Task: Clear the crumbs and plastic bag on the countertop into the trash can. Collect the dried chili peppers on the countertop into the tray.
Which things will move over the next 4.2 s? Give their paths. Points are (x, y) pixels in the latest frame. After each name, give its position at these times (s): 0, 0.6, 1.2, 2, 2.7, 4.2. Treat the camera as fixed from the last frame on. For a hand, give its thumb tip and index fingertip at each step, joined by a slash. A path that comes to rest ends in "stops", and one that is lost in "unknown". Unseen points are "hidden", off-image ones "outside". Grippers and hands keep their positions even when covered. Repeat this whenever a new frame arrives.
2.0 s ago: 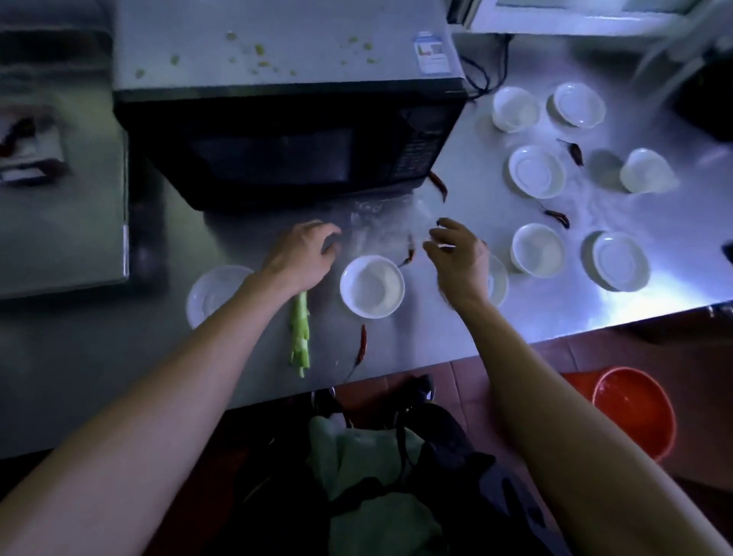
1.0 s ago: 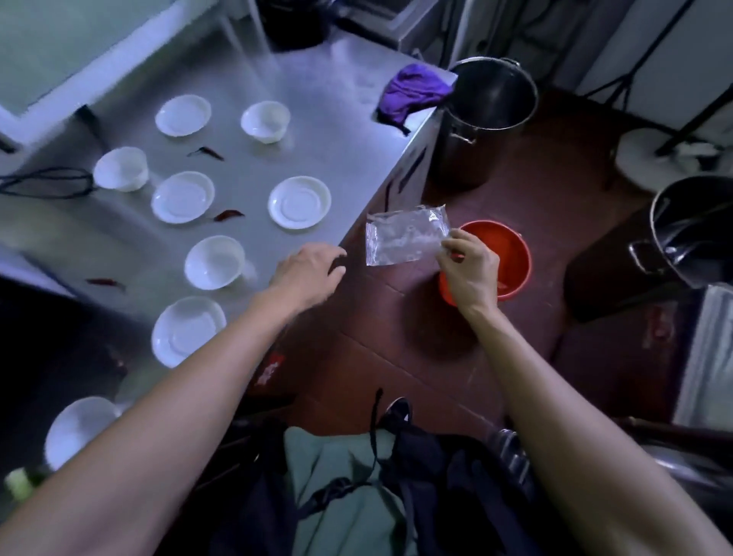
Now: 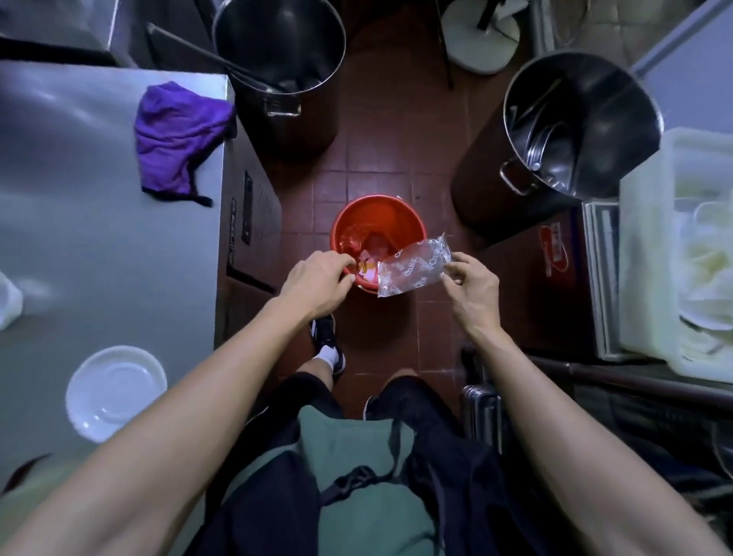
clear plastic bag: (412, 266) (387, 251) (384, 250) (383, 259) hidden hidden
left hand: (352, 274)/(353, 260) (342, 255)/(342, 248) (359, 258)/(361, 255) (360, 259)/(361, 256) (367, 231)/(364, 224) (104, 499)/(78, 479)
right hand: (447, 277)/(445, 267) (414, 257)/(413, 253) (404, 254)/(403, 252) (383, 256)/(381, 253) (389, 230)/(384, 223) (147, 424)/(126, 403)

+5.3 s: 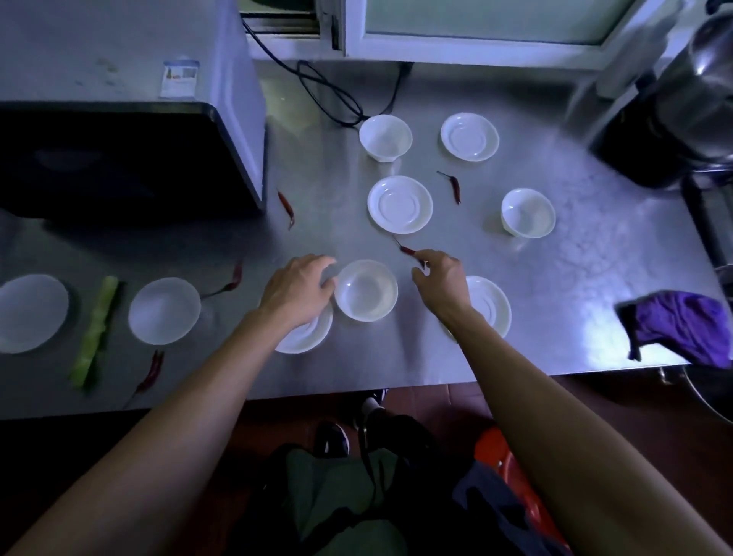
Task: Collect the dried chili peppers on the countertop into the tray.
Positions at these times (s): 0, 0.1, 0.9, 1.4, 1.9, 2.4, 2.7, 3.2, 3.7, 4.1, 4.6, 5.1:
dried red chili pepper: (412, 254) (414, 255) (372, 239) (358, 223) (366, 220) (304, 232) (208, 269) outside outside outside outside outside
dried red chili pepper: (286, 207) (286, 207) (286, 199) (302, 191) (312, 207) (263, 251) (167, 296) outside outside outside outside outside
left hand: (333, 275)/(331, 258) (336, 266)/(333, 251) (300, 216)/(292, 207) (299, 208)/(298, 201) (302, 216)/(303, 211) (250, 265)/(254, 261) (145, 318)/(155, 304) outside outside outside outside outside
right hand: (419, 272)/(416, 256) (423, 267)/(417, 255) (377, 237)/(379, 236) (362, 221)/(362, 220) (370, 220)/(370, 221) (313, 237)/(308, 234) (217, 272)/(213, 275) outside outside outside outside outside

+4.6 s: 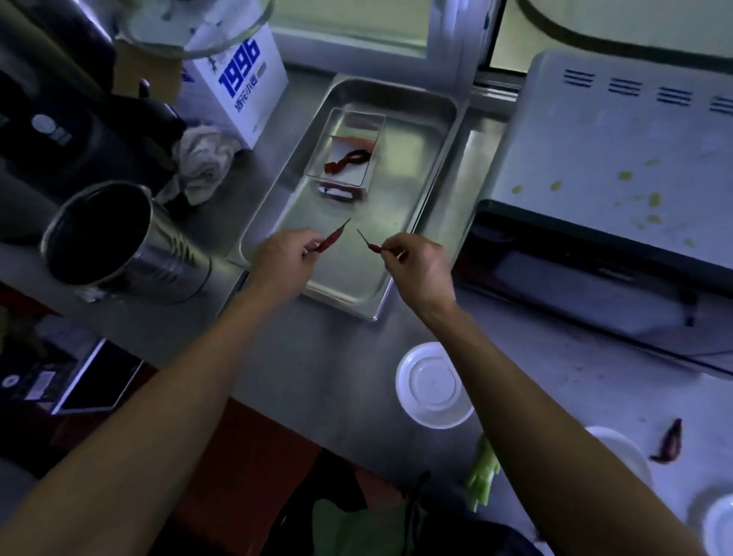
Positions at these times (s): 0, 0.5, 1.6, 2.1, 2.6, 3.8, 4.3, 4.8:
dried red chili pepper: (377, 249) (353, 186) (314, 149) (316, 132) (316, 132) hidden hidden hidden
dried red chili pepper: (329, 240) (343, 162) hidden hidden hidden hidden hidden hidden
left hand: (311, 254)/(324, 243) (324, 169)/(337, 160) (314, 187)/(317, 178) (318, 174)/(324, 162) (322, 159)/(329, 141) (454, 426)/(470, 410) (527, 541)/(539, 521) (556, 499)/(560, 488)
right hand: (388, 254)/(384, 250) (381, 211)/(381, 208) (342, 161)/(341, 154) (343, 175)/(369, 152) (347, 163)/(362, 145) (495, 483)/(507, 459) outside (554, 532)/(559, 544)

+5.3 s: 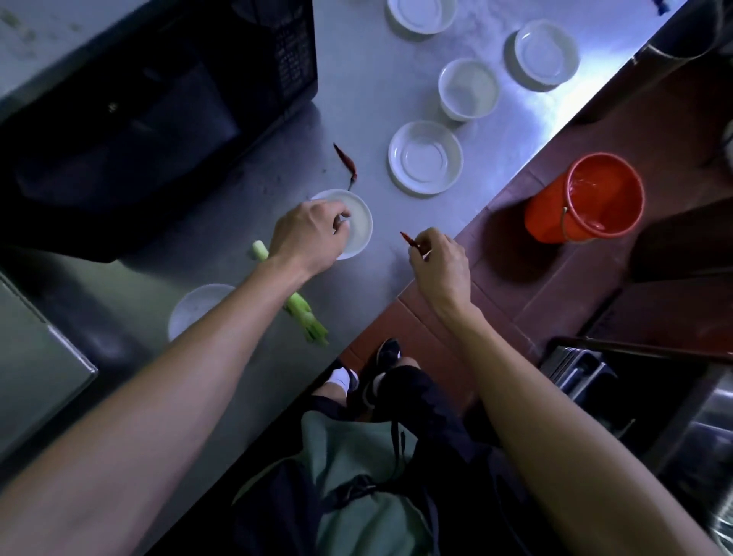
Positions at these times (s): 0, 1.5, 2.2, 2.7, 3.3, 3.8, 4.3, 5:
dried red chili pepper: (411, 241) (377, 116) (223, 229) (24, 337) outside outside outside hidden
dried red chili pepper: (346, 163) (348, 134) (181, 252) outside outside outside hidden hidden
left hand: (343, 221)/(346, 215) (347, 142)/(351, 130) (170, 269)/(174, 252) outside outside outside outside outside
right hand: (416, 250)/(418, 248) (390, 120)/(384, 119) (234, 231)/(229, 227) (35, 341)/(33, 337) outside outside outside outside

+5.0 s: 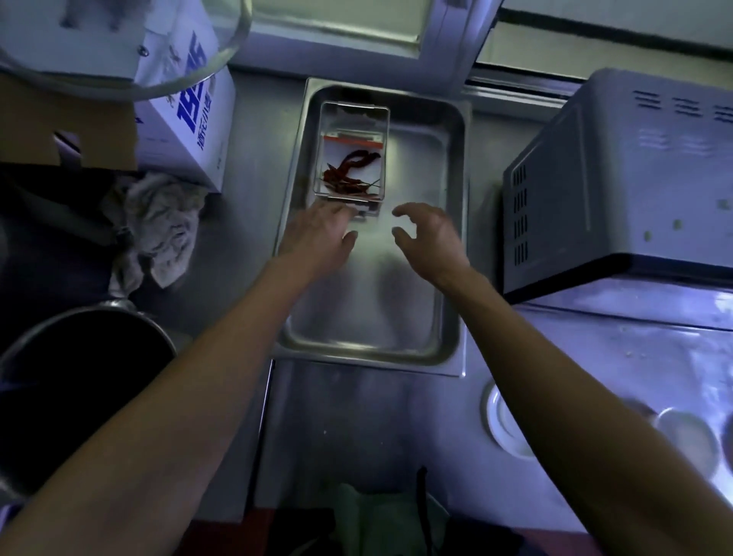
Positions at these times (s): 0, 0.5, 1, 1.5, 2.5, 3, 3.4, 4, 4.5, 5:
left hand: (354, 231)/(353, 207) (411, 306)/(404, 279) (571, 401)/(569, 367) outside outside outside outside outside outside outside
right hand: (396, 230)/(395, 214) (456, 317)/(454, 290) (644, 438)/(638, 405) outside outside outside outside outside outside outside

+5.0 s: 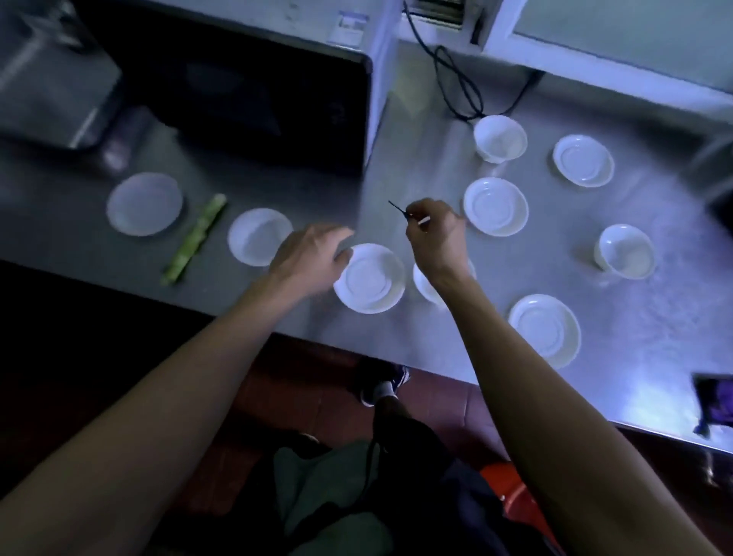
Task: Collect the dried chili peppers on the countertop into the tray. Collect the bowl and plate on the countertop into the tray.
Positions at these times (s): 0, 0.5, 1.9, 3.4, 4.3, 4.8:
dried red chili pepper: (410, 218) (172, 267) (37, 101) outside hidden hidden
left hand: (347, 251)/(350, 232) (103, 332)/(104, 306) outside/(5, 131) (30, 21)/(47, 20) (44, 72)/(65, 64) (103, 164)/(126, 154)
right hand: (418, 224)/(408, 214) (182, 269)/(170, 262) (45, 102)/(33, 99) outside (81, 91)/(83, 82) (137, 194)/(146, 180)

